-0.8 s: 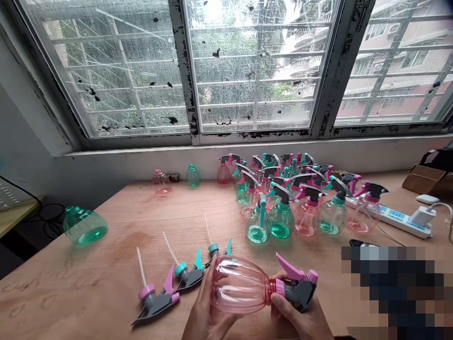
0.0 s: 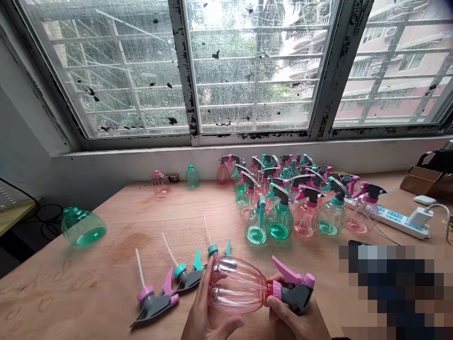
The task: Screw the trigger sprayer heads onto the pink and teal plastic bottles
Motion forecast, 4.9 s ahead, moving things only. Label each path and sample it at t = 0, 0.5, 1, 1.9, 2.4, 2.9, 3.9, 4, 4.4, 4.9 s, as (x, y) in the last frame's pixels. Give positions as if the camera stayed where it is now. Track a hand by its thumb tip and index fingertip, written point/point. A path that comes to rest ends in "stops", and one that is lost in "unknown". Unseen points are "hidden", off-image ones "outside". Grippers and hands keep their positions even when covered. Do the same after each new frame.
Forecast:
right hand: (270, 294)/(267, 290) (274, 297)/(270, 286) (273, 302)/(271, 286) (270, 300)/(267, 288) (271, 304)/(267, 290) (270, 306)/(267, 290) (270, 301)/(267, 289) stops

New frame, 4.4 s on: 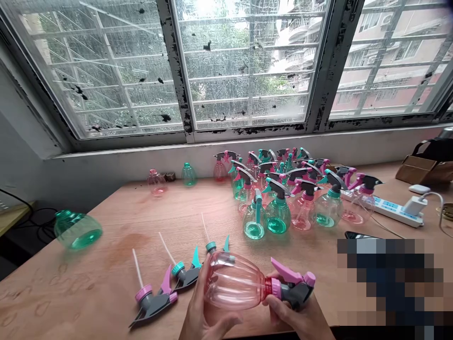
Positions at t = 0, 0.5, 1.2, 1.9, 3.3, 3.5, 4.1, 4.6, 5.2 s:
left hand: (235, 309)/(212, 257) (236, 304)/(212, 256) (234, 299)/(214, 253) (232, 298)/(213, 253) (232, 305)/(213, 256) (235, 307)/(207, 254) (234, 311)/(210, 257) (236, 308)/(210, 256) (236, 313)/(211, 258)

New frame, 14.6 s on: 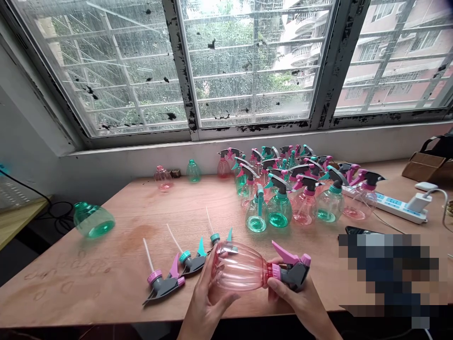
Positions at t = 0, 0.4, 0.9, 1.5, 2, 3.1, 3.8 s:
pink and grey trigger sprayer head: (294, 273) (291, 274) (290, 274) (292, 274) (296, 273) (294, 275) (287, 282)
left hand: (235, 288)/(219, 248) (233, 290)/(218, 248) (237, 292)/(215, 246) (234, 295)/(210, 245) (235, 289)/(216, 247) (232, 285)/(223, 260) (231, 284)/(218, 252)

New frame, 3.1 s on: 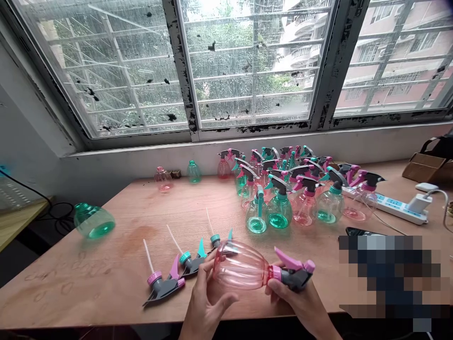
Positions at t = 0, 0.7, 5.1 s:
pink and grey trigger sprayer head: (294, 277) (287, 283) hidden
teal and grey trigger sprayer head: (217, 243) (217, 243) (221, 252)
left hand: (232, 286)/(223, 261) (231, 285)/(218, 253) (202, 171)/(195, 159)
right hand: (269, 279)/(270, 271) (265, 284)/(265, 272) (224, 273)/(220, 248)

